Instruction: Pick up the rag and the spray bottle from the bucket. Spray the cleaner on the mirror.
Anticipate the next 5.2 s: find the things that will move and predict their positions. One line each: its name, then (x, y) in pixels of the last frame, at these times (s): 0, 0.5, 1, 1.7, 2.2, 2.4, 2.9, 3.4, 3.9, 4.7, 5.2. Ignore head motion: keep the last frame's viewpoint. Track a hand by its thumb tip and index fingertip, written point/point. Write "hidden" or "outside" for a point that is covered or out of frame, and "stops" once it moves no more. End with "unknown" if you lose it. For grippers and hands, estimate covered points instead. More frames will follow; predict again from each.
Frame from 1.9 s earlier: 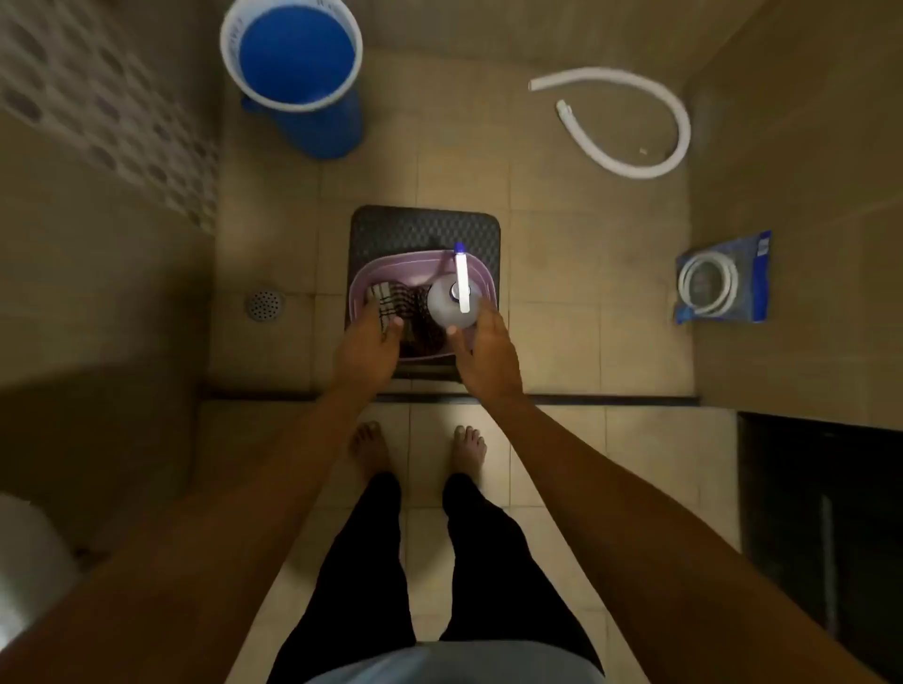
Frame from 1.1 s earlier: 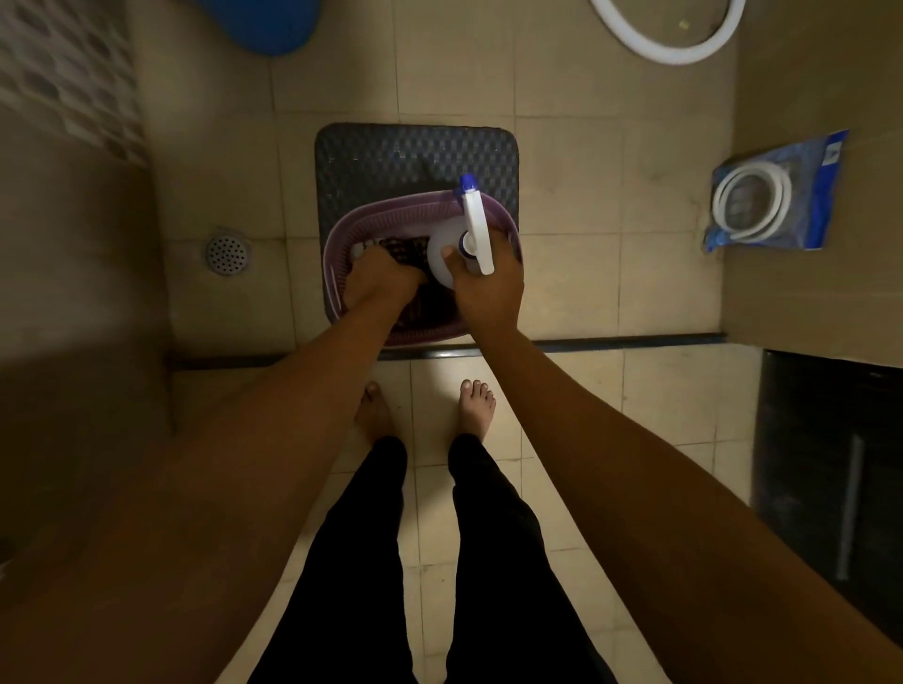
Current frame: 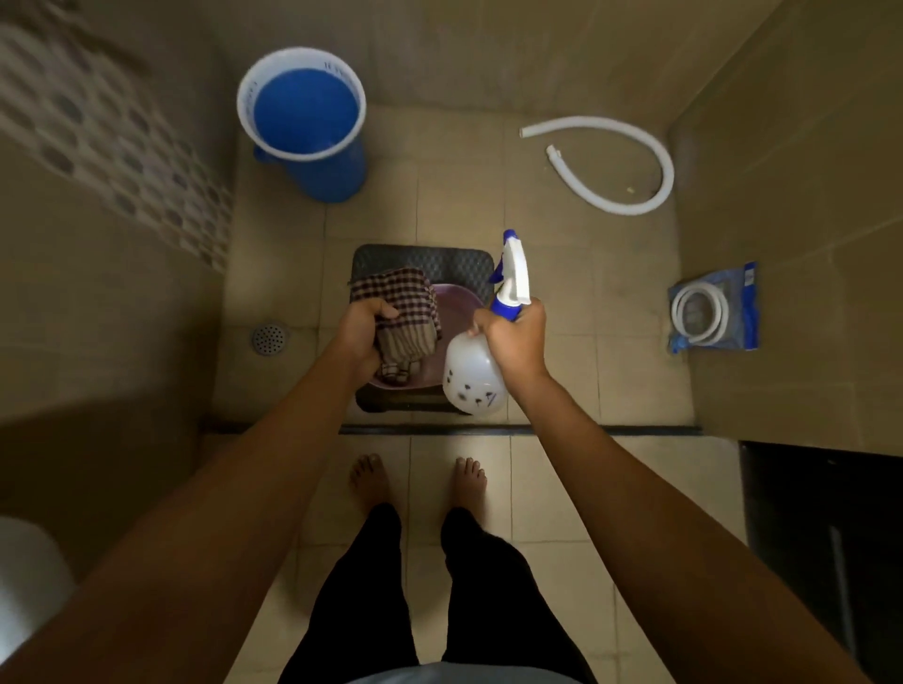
dark checkered rag: (401, 315) (287, 300) outside hidden hidden hidden hidden hidden hidden hidden hidden
white spray bottle with blue nozzle: (487, 343) (450, 329) (243, 472) hidden hidden hidden hidden hidden hidden hidden hidden
left hand: (392, 320)/(408, 310) (275, 307)/(294, 278) outside unknown
right hand: (475, 322)/(484, 317) (398, 276)/(419, 301) (29, 436)/(132, 445) unknown

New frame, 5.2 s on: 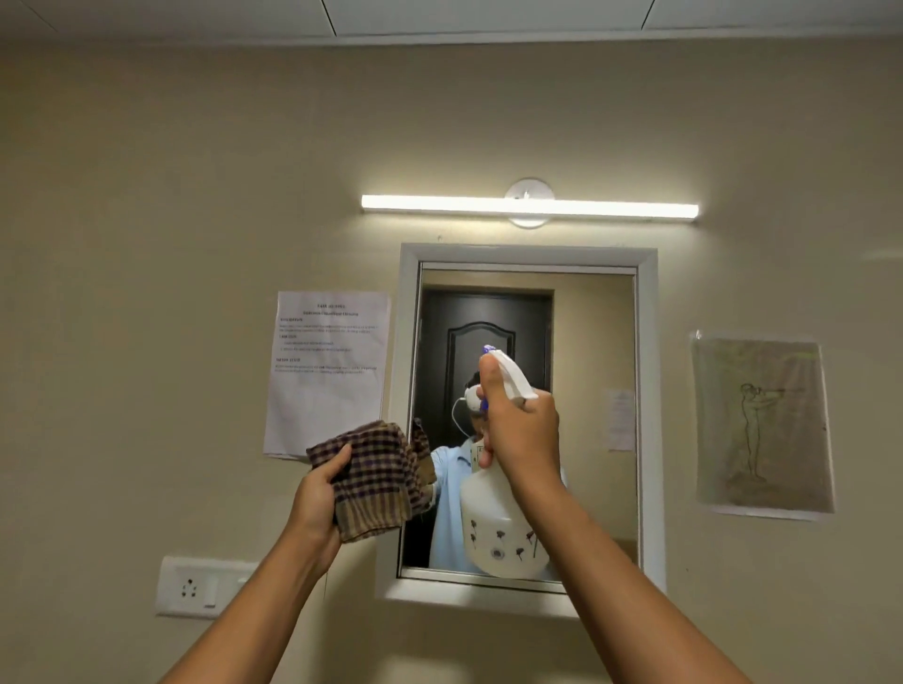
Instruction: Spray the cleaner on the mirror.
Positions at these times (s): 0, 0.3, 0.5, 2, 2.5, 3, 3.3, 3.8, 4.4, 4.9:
dark checkered rag: (370, 478) (358, 488) (361, 490) (340, 521) (378, 532) (336, 555) (311, 567) (360, 571) (393, 610) outside
white spray bottle with blue nozzle: (504, 479) (500, 448) (538, 445) (519, 582) (664, 635) (516, 677) outside outside outside outside
left hand: (350, 450)/(376, 450) (342, 455)/(369, 457) (342, 459)/(370, 460) (323, 489)/(349, 487) (360, 502)/(386, 498) (316, 524)/(344, 521) (288, 535)/(318, 530) (342, 539)/(368, 534) (374, 577)/(407, 574) outside
right hand: (488, 354)/(479, 399) (486, 326)/(479, 374) (536, 325)/(526, 372) (494, 445)/(495, 481) (655, 500)/(649, 547) (503, 535)/(496, 580) (454, 567)/(453, 629) (628, 579)/(621, 633) (641, 632)/(645, 672) outside

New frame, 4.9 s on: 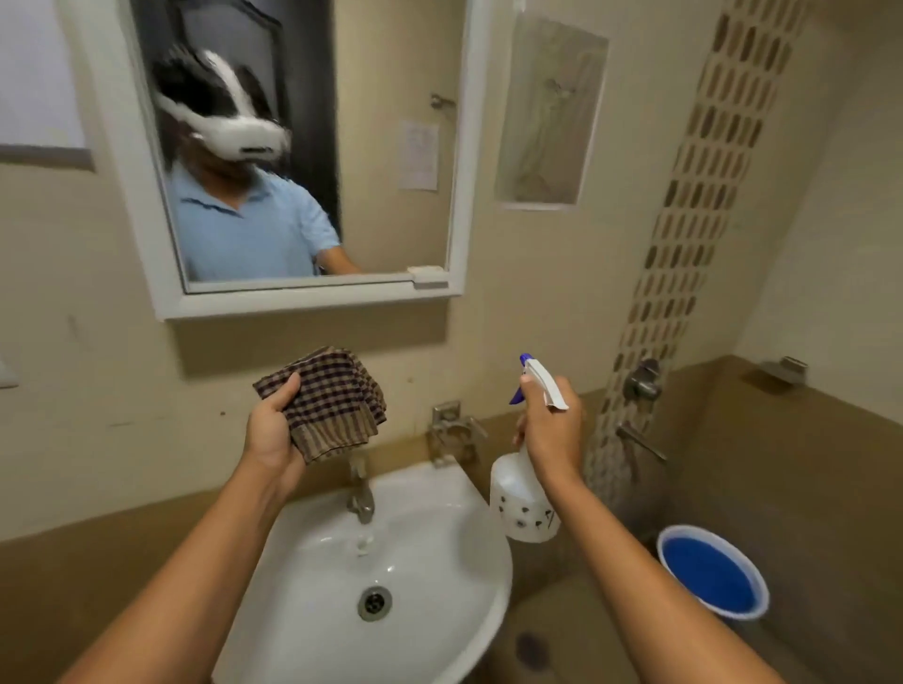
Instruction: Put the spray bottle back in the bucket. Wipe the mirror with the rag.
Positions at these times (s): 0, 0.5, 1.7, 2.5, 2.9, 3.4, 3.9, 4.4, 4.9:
dark checkered rag: (329, 402) (513, 460) (719, 658) (703, 666) (703, 635) (652, 555) (507, 527) (349, 520) (261, 380)
white spray bottle with blue nozzle: (529, 463) (647, 554) outside outside outside outside hidden hidden hidden
left hand: (299, 379)/(334, 371) (491, 438)/(519, 437) (712, 624)/(723, 645) (697, 641)/(724, 658) (697, 604)/(710, 623) (636, 529)/(663, 537) (488, 506)/(507, 502) (317, 501)/(348, 490) (215, 357)/(255, 344)
right hand: (528, 377)/(525, 398) (657, 491)/(650, 505) outside outside outside (725, 603)/(733, 593) (580, 537)/(584, 528) (450, 506)/(454, 466) (404, 358)/(405, 314)

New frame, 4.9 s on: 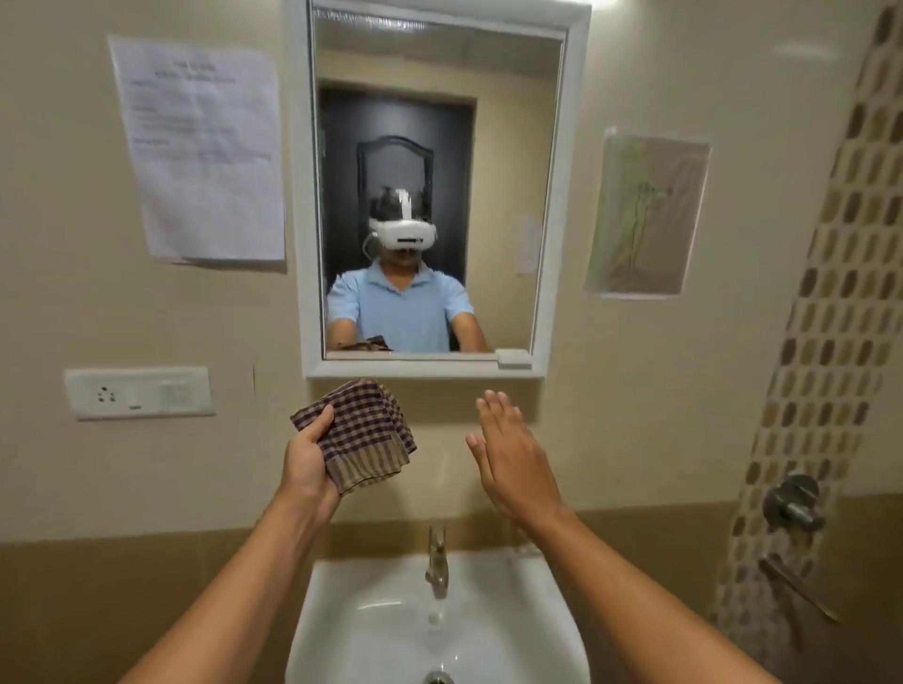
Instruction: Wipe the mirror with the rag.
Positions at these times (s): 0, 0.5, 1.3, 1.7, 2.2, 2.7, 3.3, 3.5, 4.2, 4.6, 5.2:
dark checkered rag: (360, 434) (359, 267) (329, 88) (358, 64) (469, 77) (516, 95) (362, 68) (354, 76) (459, 101) (525, 101) (516, 157)
left hand: (331, 412)/(360, 405) (327, 243)/(342, 242) (382, 85)/(326, 35) (423, 73)/(369, 13) (522, 102)/(504, 38) (545, 126)/(558, 73) (399, 93)/(382, 20) (395, 103)/(358, 31) (491, 124)/(472, 56) (554, 126)/(546, 63) (532, 185)/(540, 129)
right hand: (472, 432)/(481, 392) (512, 259)/(516, 222) (537, 163)/(552, 123) (555, 166)/(558, 122) (561, 171)/(569, 116) (556, 184)/(567, 117) (556, 182)/(566, 120) (561, 175)/(567, 118) (569, 190)/(569, 129) (572, 193)/(571, 133) (556, 210)/(569, 148)

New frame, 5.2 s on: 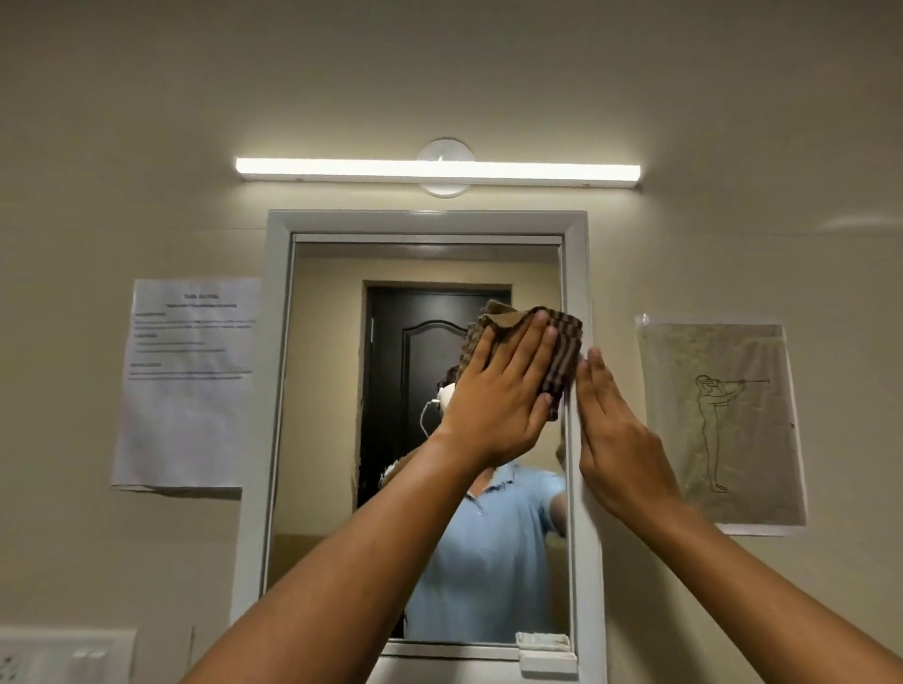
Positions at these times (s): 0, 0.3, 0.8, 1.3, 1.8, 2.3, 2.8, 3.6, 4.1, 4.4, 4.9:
dark checkered rag: (519, 361) (460, 303) (316, 307) (314, 399) (462, 389) (525, 427) (437, 450) (319, 488) (488, 484) (526, 496) (445, 531)
left hand: (544, 393)/(546, 329) (487, 326)/(482, 265) (351, 330)/(334, 269) (353, 425)/(325, 360) (503, 418)/(478, 353) (557, 457)/(547, 391) (465, 482)/(458, 415) (359, 515)/(333, 448) (526, 516)/(509, 445) (560, 530)/(544, 459) (473, 568)/(466, 494)
right hand: (582, 422)/(584, 351) (594, 435)/(583, 358) (593, 430)/(580, 359) (595, 440)/(583, 364) (606, 455)/(588, 379) (593, 464)/(590, 398) (600, 487)/(589, 407) (590, 513)/(589, 434) (593, 552)/(595, 465) (598, 547)/(597, 470) (595, 563)/(594, 476)

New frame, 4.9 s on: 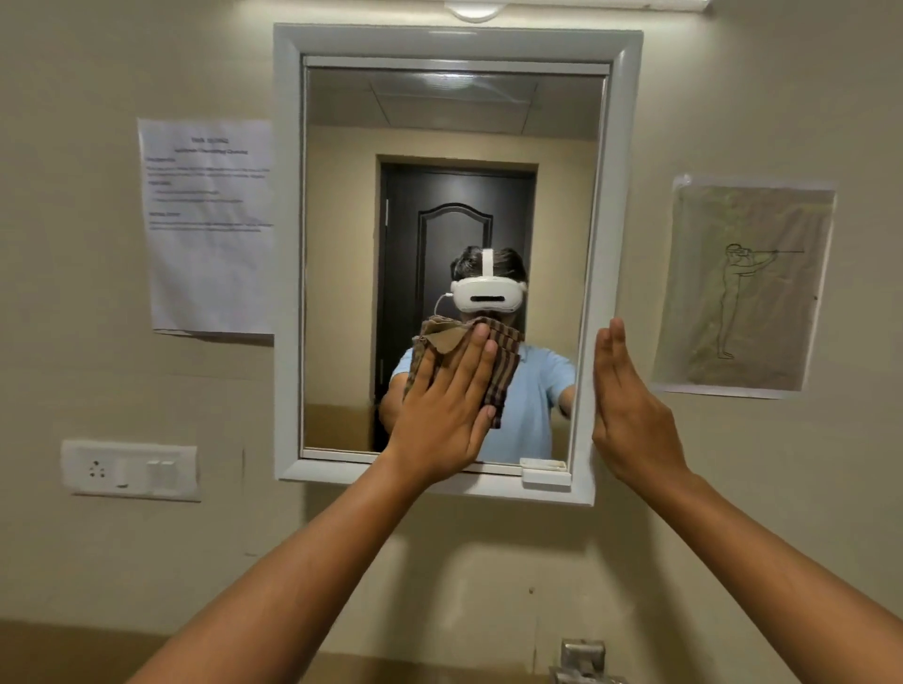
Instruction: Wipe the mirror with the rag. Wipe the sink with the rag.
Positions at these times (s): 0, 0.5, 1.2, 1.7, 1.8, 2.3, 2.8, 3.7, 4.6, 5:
dark checkered rag: (463, 372) (337, 360) (454, 393) (537, 412) (536, 415) (483, 419) (362, 412) (347, 492) outside outside
left hand: (487, 403)/(484, 341) (369, 383)/(353, 322) (487, 424)/(472, 357) (564, 448)/(563, 381) (562, 450)/(561, 385) (505, 449)/(503, 386) (386, 444)/(383, 382) (348, 539)/(351, 465) outside outside
right hand: (598, 406)/(609, 327) (589, 403)/(611, 330) (590, 415)/(608, 336) (598, 408)/(602, 344) (596, 410)/(601, 345) (605, 430)/(601, 349) (593, 416)/(603, 347) (594, 443)/(601, 372) outside outside

